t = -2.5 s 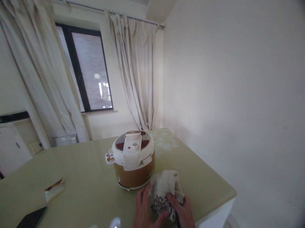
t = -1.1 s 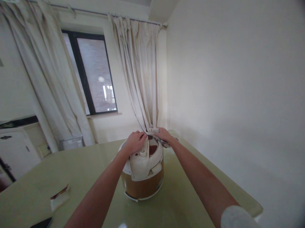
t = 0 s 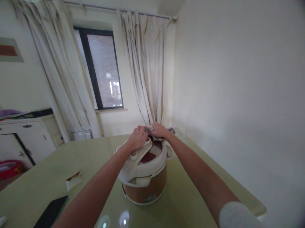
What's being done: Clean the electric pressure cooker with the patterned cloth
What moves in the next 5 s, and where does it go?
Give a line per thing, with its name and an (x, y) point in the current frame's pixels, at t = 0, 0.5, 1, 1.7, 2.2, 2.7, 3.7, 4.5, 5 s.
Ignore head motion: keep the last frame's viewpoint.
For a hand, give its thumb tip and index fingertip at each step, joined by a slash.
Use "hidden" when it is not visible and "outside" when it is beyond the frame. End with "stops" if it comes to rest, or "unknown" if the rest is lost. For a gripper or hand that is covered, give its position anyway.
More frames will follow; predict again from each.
patterned cloth: (158, 133) (167, 147) (163, 139) (177, 157) (182, 164) (178, 146) (180, 176) (157, 187) (172, 171)
left hand: (146, 134)/(147, 134) (146, 131)/(149, 128) (148, 135)/(148, 133) (147, 136)/(147, 137) (148, 134)/(146, 135) (148, 134)/(147, 135) (148, 132)/(148, 137) (149, 134)/(150, 129) (137, 164)/(133, 149)
right hand: (150, 133)/(149, 131) (161, 147)/(159, 142) (153, 134)/(155, 135) (169, 150)/(170, 147) (172, 154)/(169, 144) (170, 140)/(167, 139) (171, 168)/(167, 157) (152, 207)/(146, 189) (168, 157)/(166, 154)

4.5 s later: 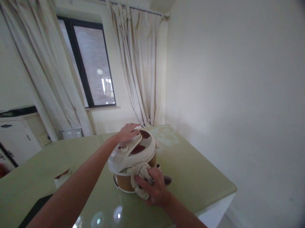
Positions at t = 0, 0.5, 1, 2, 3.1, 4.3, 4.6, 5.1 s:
brown and white electric pressure cooker: (133, 160) (134, 160) (128, 162) (122, 161) (121, 162) (137, 158) (135, 158) (133, 156)
patterned cloth: (145, 179) (161, 163) (139, 177) hidden (115, 171) (125, 151) (120, 140) (150, 164)
left hand: (139, 130)/(140, 126) (126, 158)/(123, 144) (100, 160)/(109, 147) (97, 161)/(102, 157) (118, 172)/(107, 167) (126, 144)/(127, 140) (120, 137)/(120, 135) (156, 176)/(155, 162)
right hand: (141, 196)/(135, 180) (158, 151)/(156, 149) (126, 188)/(124, 169) unknown

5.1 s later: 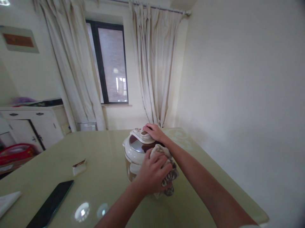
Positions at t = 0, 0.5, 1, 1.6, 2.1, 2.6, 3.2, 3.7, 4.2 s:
patterned cloth: (164, 170) (129, 160) (122, 173) (145, 174) (135, 170) (128, 189) (131, 178) (135, 149) (133, 140)
left hand: (170, 183)/(169, 168) (127, 153)/(126, 147) (122, 166)/(120, 161) (149, 175)/(148, 165) (132, 160)/(131, 156) (125, 176)/(124, 178) (131, 170)/(127, 166) (132, 141)/(128, 138) (137, 136)/(137, 133)
right hand: (142, 127)/(142, 131) (141, 127)/(143, 132) (141, 128)/(142, 132) (141, 128)/(143, 132) (141, 127)/(143, 132) (137, 130)/(142, 133) (138, 126)/(144, 127) (144, 122)/(145, 128) (143, 123)/(142, 127)

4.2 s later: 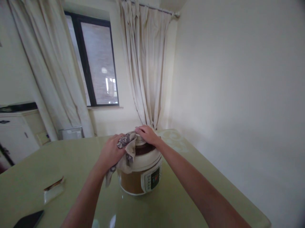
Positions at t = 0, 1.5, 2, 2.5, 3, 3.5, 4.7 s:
patterned cloth: (123, 151) (119, 145) (140, 194) (143, 159) (138, 181) (132, 163) (149, 163)
left hand: (127, 145)/(128, 142) (118, 139)/(116, 138) (138, 189)/(137, 181) (149, 161)/(151, 154) (150, 194)/(156, 199) (130, 158)/(128, 147) (151, 166)/(153, 157)

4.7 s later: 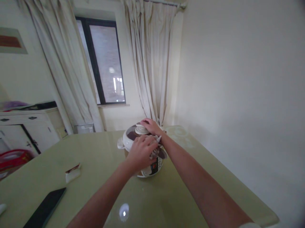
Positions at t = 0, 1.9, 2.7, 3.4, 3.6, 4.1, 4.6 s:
patterned cloth: (152, 153) hidden (157, 158) (154, 163) (142, 165) (155, 160) (153, 162)

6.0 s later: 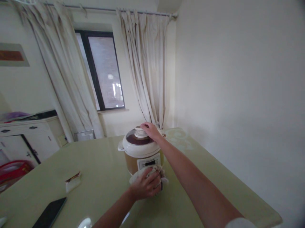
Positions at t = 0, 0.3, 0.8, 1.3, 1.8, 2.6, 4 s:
patterned cloth: (150, 178) (143, 169) (131, 137) (124, 161) (149, 164) (139, 142) (156, 157)
left hand: (156, 183)/(159, 184) (142, 174)/(147, 174) (133, 130)/(132, 128) (124, 159)/(118, 155) (151, 168)/(151, 164) (140, 141)/(138, 136) (156, 168)/(159, 161)

